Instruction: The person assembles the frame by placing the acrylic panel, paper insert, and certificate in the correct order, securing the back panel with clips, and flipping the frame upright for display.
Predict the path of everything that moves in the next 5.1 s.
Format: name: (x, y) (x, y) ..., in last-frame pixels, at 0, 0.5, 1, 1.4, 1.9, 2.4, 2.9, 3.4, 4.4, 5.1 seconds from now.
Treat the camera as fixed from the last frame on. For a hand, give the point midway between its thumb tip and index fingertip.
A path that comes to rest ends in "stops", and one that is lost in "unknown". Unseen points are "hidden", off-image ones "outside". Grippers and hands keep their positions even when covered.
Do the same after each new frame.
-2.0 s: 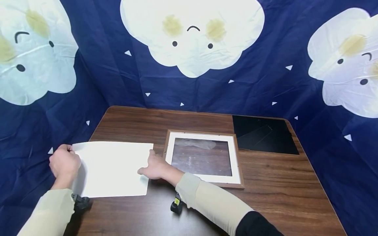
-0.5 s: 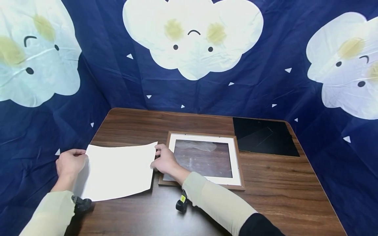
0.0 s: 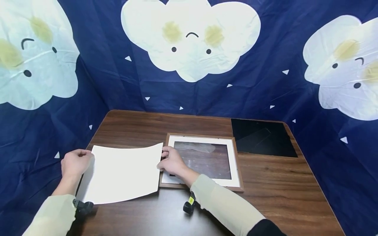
white paper sheet: (124, 174) (137, 171) (150, 168) (165, 167) (178, 165) (190, 163) (198, 162) (201, 160) stops
left hand: (82, 155) (94, 152) (109, 147) (123, 149) (138, 148) (151, 148) (159, 147) (163, 146) stops
right hand: (154, 158) (166, 157) (181, 156) (194, 156) (208, 156) (219, 157) (227, 156) (231, 155) stops

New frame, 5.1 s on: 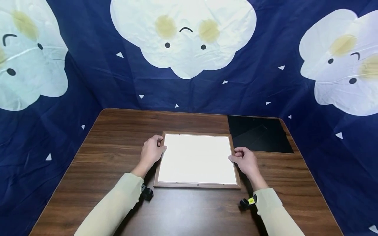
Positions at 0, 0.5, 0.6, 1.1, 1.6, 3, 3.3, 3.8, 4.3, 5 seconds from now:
left hand: (159, 142) (156, 142) (155, 141) (167, 135) (198, 130) (222, 128) (223, 130) (229, 132) (229, 130) (227, 127)
right hand: (228, 154) (226, 153) (225, 153) (230, 152) (243, 145) (274, 141) (275, 142) (277, 145) (279, 144) (282, 146)

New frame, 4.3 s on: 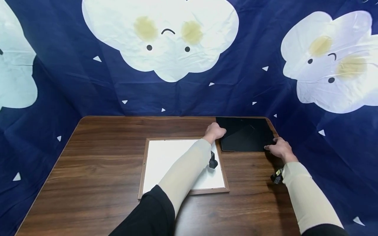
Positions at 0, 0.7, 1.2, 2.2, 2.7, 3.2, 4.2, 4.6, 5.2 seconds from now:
black back panel with stand: (246, 134) (246, 134) (246, 135) (247, 133) (248, 132) (247, 134) (245, 139) (239, 140) (228, 141)
left hand: (218, 132) (215, 129) (214, 128) (216, 125) (214, 125) (211, 128) (207, 133) (202, 134) (189, 137)
right hand: (267, 143) (270, 145) (270, 146) (273, 142) (275, 143) (275, 144) (274, 153) (268, 156) (258, 153)

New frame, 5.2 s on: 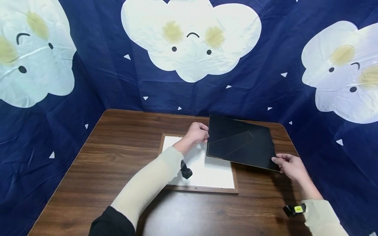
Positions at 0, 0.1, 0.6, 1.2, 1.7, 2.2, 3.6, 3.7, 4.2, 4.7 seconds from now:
black back panel with stand: (242, 142) (239, 142) (229, 144) (215, 150) (206, 156) (199, 163) (196, 163) stops
left hand: (203, 135) (201, 135) (189, 138) (176, 142) (165, 151) (159, 158) (158, 158) (156, 159) (155, 171) (153, 173)
right hand: (271, 157) (269, 157) (260, 154) (246, 155) (236, 161) (231, 166) (227, 165) (227, 166) (228, 174) (229, 178)

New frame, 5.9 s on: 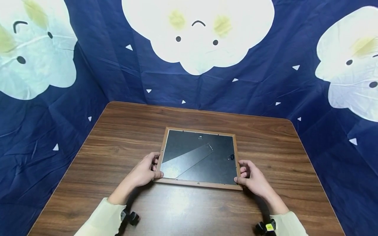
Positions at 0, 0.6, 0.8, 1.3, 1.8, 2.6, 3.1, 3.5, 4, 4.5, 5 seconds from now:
left hand: (156, 165) (155, 161) (155, 161) (155, 161) (155, 161) (154, 161) (154, 158) (154, 155) (156, 147) (155, 144) (151, 149)
right hand: (233, 171) (233, 165) (233, 162) (233, 163) (233, 163) (232, 164) (232, 164) (232, 165) (232, 172) (231, 174) (231, 162)

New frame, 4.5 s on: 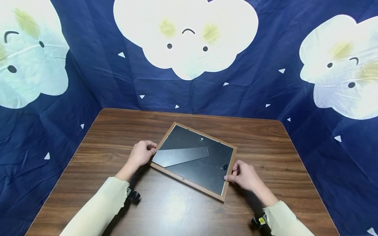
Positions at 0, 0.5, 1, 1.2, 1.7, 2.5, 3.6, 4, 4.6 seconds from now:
left hand: (150, 149) (146, 155) (149, 158) stops
right hand: (225, 176) (225, 164) (222, 148) (220, 144) (216, 141) (216, 142) (215, 143) (216, 143) (213, 141)

